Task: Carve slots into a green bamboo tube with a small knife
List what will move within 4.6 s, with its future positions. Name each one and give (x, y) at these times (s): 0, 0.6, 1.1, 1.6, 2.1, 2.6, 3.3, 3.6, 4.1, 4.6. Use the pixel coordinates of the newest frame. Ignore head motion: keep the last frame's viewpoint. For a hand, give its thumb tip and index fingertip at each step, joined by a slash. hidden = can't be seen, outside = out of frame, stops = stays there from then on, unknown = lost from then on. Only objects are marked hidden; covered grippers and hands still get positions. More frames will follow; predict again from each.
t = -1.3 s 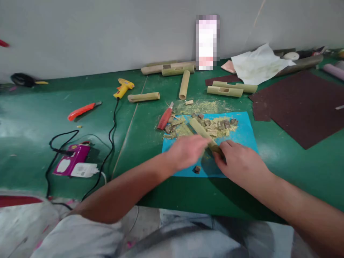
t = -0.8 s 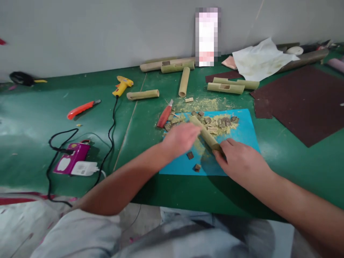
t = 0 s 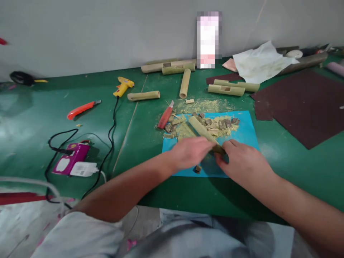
left hand: (206, 141)/(211, 139) (201, 137)/(207, 135) (203, 140)/(209, 137) (196, 127)/(199, 126) (192, 122)/(196, 120) (201, 135)/(205, 133) (196, 128)/(200, 127) (197, 129)/(202, 128) (202, 141)/(209, 139) (195, 130)/(200, 126)

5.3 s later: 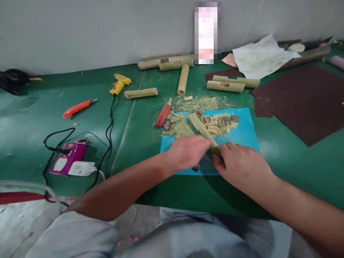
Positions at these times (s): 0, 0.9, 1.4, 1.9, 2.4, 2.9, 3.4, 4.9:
green bamboo tube with slot: (205, 134) (206, 134) (206, 135) (207, 136) (206, 137) (206, 137) (205, 137) (214, 125)
left hand: (205, 143)/(207, 144) (195, 132)/(201, 129) (201, 139)/(207, 136) (195, 126)/(200, 123) (192, 121)/(197, 120) (194, 127)/(200, 125) (193, 129)/(198, 127) (182, 114)/(185, 108)
right hand: (219, 154)/(223, 159) (219, 153)/(225, 158) (219, 154)/(223, 159) (219, 154)/(223, 159) (220, 154)/(223, 158) (219, 154)/(224, 158) (220, 153)/(224, 158) (230, 136)/(233, 132)

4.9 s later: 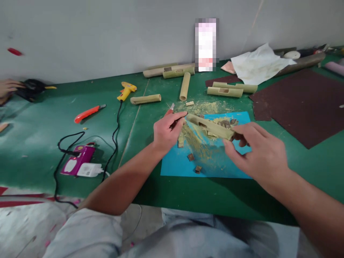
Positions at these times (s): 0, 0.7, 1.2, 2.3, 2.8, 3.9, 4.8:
green bamboo tube with slot: (213, 128) hidden hidden (264, 111) (261, 109) (266, 111) (208, 135)
left hand: (183, 119)/(186, 114) (183, 120)/(187, 115) (184, 121)/(188, 116) (185, 121)/(189, 116) (185, 121)/(189, 117) stops

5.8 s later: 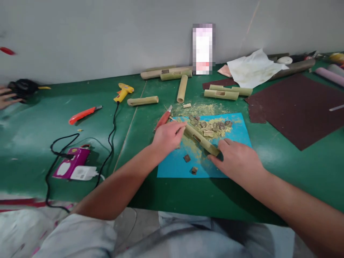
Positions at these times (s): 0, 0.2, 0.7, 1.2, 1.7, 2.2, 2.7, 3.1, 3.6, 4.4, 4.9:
small folded sandpaper piece: hidden hidden hidden hidden hidden hidden (181, 127) (179, 123) (181, 126) (185, 129) (186, 133)
left hand: (187, 132)/(191, 129) (189, 134)/(194, 131) (190, 135)/(195, 131) (185, 129)/(190, 126) (191, 134)/(196, 131) (182, 129)/(186, 125) (181, 128)/(185, 124) (179, 124)/(182, 119) (181, 128)/(185, 123) (186, 132)/(187, 127) (187, 135)/(190, 130)
right hand: (214, 156)/(221, 154) (214, 155)/(221, 155) (215, 153)/(222, 155) (212, 153)/(221, 156) (212, 152)/(220, 154) (212, 153)/(219, 154) (213, 149)/(220, 147) (221, 146)/(225, 144) (214, 146)/(215, 141) (210, 145)/(211, 142) (211, 143)/(208, 141)

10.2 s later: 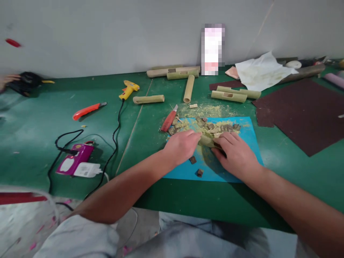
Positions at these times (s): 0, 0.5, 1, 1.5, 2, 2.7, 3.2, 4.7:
small folded sandpaper piece: hidden hidden hidden (193, 132) (194, 128) (197, 132) (197, 135) (201, 146)
left hand: (197, 139)/(199, 137) (196, 136)/(199, 136) (194, 135)/(199, 137) (191, 133)/(198, 129) (191, 130)/(195, 126) (194, 133)/(194, 132) (196, 136)/(192, 135) (200, 148)/(203, 147)
right hand: (213, 147)/(213, 146) (213, 147)/(213, 147) (213, 149)/(212, 147) (213, 148)/(212, 143) (216, 145)/(214, 140) (220, 145)/(216, 140) (223, 143)/(214, 138) (216, 149)/(215, 145)

